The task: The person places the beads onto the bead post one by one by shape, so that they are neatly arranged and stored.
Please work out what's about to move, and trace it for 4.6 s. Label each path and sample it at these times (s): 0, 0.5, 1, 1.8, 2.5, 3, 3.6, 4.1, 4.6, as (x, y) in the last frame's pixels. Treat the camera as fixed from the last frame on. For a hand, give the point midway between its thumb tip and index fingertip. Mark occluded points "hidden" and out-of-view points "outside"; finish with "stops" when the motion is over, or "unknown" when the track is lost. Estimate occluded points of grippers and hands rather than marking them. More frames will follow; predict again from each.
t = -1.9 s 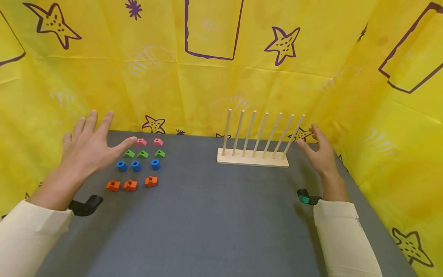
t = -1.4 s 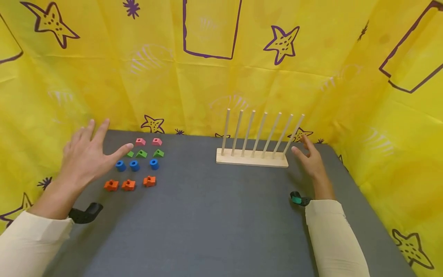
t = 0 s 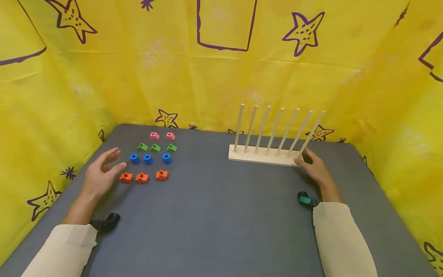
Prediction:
orange bead: (126, 178) (126, 178) (127, 177) (132, 152) (181, 129) (226, 119) (268, 99) (298, 103) (319, 104)
left hand: (117, 156) (118, 169) (125, 175) (130, 154) (180, 133) (225, 122) (269, 101) (300, 104) (321, 104)

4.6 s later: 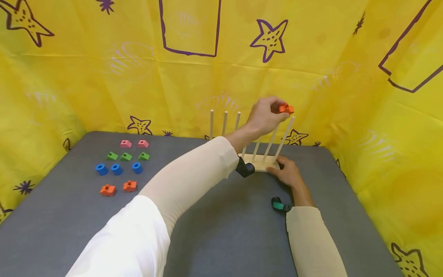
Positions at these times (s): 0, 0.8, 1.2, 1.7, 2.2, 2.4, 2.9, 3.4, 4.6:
orange bead: (287, 109) (296, 111) (291, 120) (283, 139) (279, 150) (278, 159) (275, 161) stops
left hand: (288, 109) (298, 110) (292, 117) (284, 140) (277, 150) (276, 150) (271, 150) (266, 148) (166, 143)

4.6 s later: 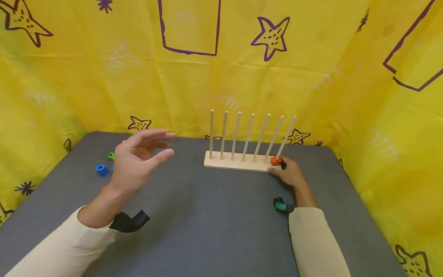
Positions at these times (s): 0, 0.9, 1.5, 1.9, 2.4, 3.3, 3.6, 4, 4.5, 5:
orange bead: (103, 189) (103, 189) (103, 189) (103, 189) (109, 190) (124, 168) (139, 160) (172, 148) (204, 130) (233, 115)
left hand: (165, 144) (96, 158) (95, 173) (100, 183) (107, 189) (120, 169) (138, 161) (171, 149) (205, 132) (234, 115)

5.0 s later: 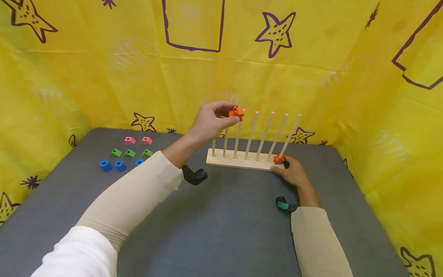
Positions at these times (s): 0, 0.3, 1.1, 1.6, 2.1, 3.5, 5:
orange bead: (236, 112) (253, 107) (296, 105) (300, 106) (301, 113) (285, 144) (281, 155)
left hand: (237, 113) (254, 107) (299, 105) (303, 105) (303, 113) (283, 145) (264, 156)

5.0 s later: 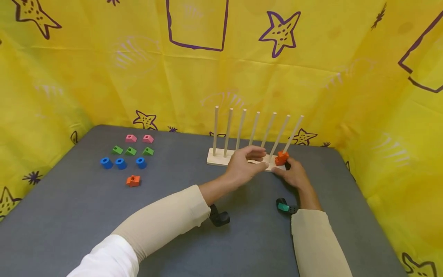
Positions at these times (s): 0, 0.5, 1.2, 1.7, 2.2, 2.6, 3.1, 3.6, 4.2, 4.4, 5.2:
orange bead: (134, 181) (134, 181) (134, 181) (134, 181) (134, 181) (134, 181) (133, 179) (146, 173) (169, 159) (178, 154) (235, 119)
left hand: (265, 157) (241, 159) (175, 162) (133, 161) (126, 167) (127, 173) (132, 177) (144, 173) (168, 160) (177, 155) (236, 118)

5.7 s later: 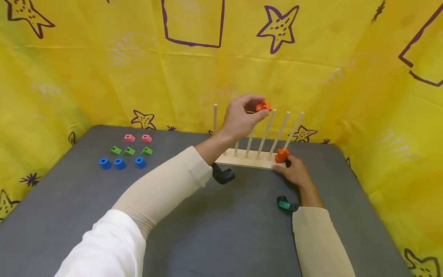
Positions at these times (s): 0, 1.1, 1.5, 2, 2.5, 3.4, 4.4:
orange bead: (264, 107) (304, 105) (307, 109) (299, 116) (292, 134) (288, 146) (287, 147)
left hand: (267, 105) (309, 103) (311, 107) (302, 110) (292, 131) (285, 139) (278, 151)

